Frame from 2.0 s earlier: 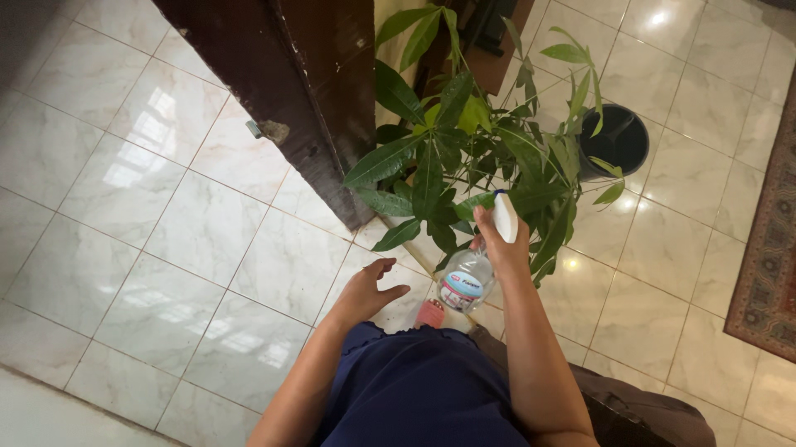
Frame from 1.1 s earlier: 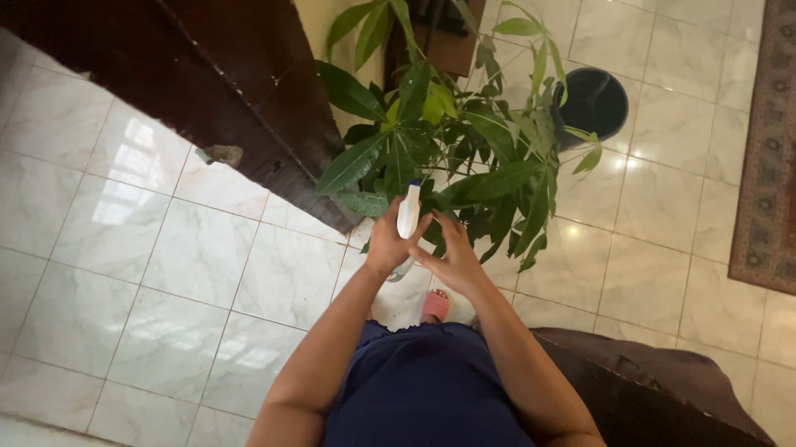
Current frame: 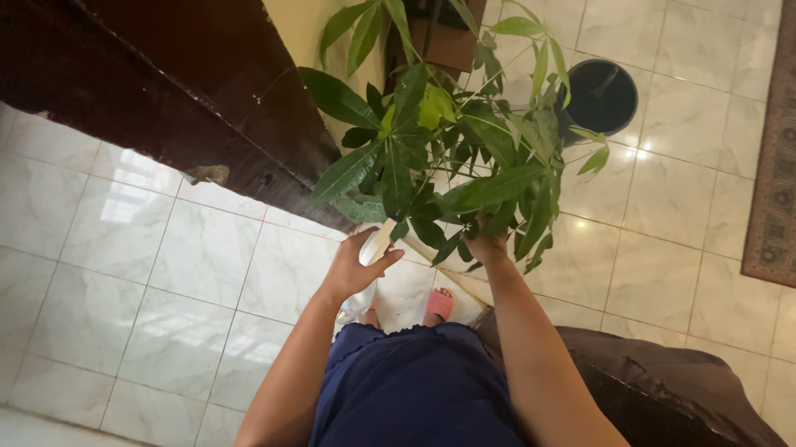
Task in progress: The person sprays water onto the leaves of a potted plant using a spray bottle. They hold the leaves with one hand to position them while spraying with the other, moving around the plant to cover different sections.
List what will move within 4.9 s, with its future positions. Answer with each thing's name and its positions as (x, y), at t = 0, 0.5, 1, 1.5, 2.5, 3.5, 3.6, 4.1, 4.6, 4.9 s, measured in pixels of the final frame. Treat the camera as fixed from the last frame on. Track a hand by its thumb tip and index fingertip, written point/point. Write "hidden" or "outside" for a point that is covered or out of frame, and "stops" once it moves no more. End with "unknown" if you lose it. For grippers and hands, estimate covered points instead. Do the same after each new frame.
clear spray bottle with white trigger head: (363, 276) (361, 283) (365, 274) (372, 275) (378, 273) (382, 280) stops
left hand: (400, 253)/(392, 244) (402, 266)/(393, 258) (416, 268)/(403, 261) (423, 272)/(410, 258) (430, 271)/(418, 251) (439, 282)/(424, 259) (441, 283)/(423, 261) (438, 273)/(421, 255) stops
right hand: (461, 230)/(477, 207) (453, 194)/(458, 180) (458, 191)/(461, 179) (449, 196)/(455, 178) (447, 199)/(450, 190) (445, 204)/(450, 186) (445, 206)/(450, 189) (450, 203)/(454, 194) (468, 212)/(471, 205) (474, 213)/(481, 206)

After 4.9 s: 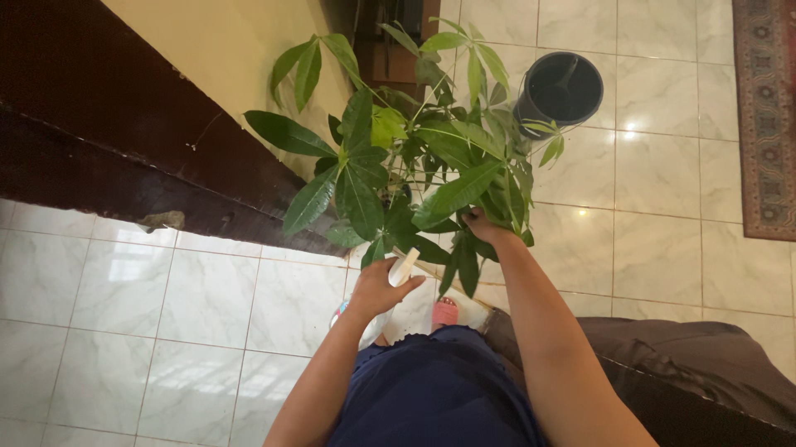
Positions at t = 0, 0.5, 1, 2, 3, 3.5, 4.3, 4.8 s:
clear spray bottle with white trigger head: (376, 297) (380, 296) (383, 294) (387, 295) (357, 319) (358, 321) (353, 313) (367, 304)
left hand: (424, 278)/(408, 269) (431, 280)/(414, 273) (437, 280)/(421, 270) (430, 273)/(416, 266) (413, 307)/(399, 299) (415, 309)/(401, 299) (400, 289)/(386, 282) (410, 282)/(392, 269)
right hand: (461, 216)/(467, 208) (467, 210)/(472, 187) (458, 212)/(468, 188) (443, 213)/(431, 216) (454, 202)/(437, 205) (455, 203)/(440, 207) stops

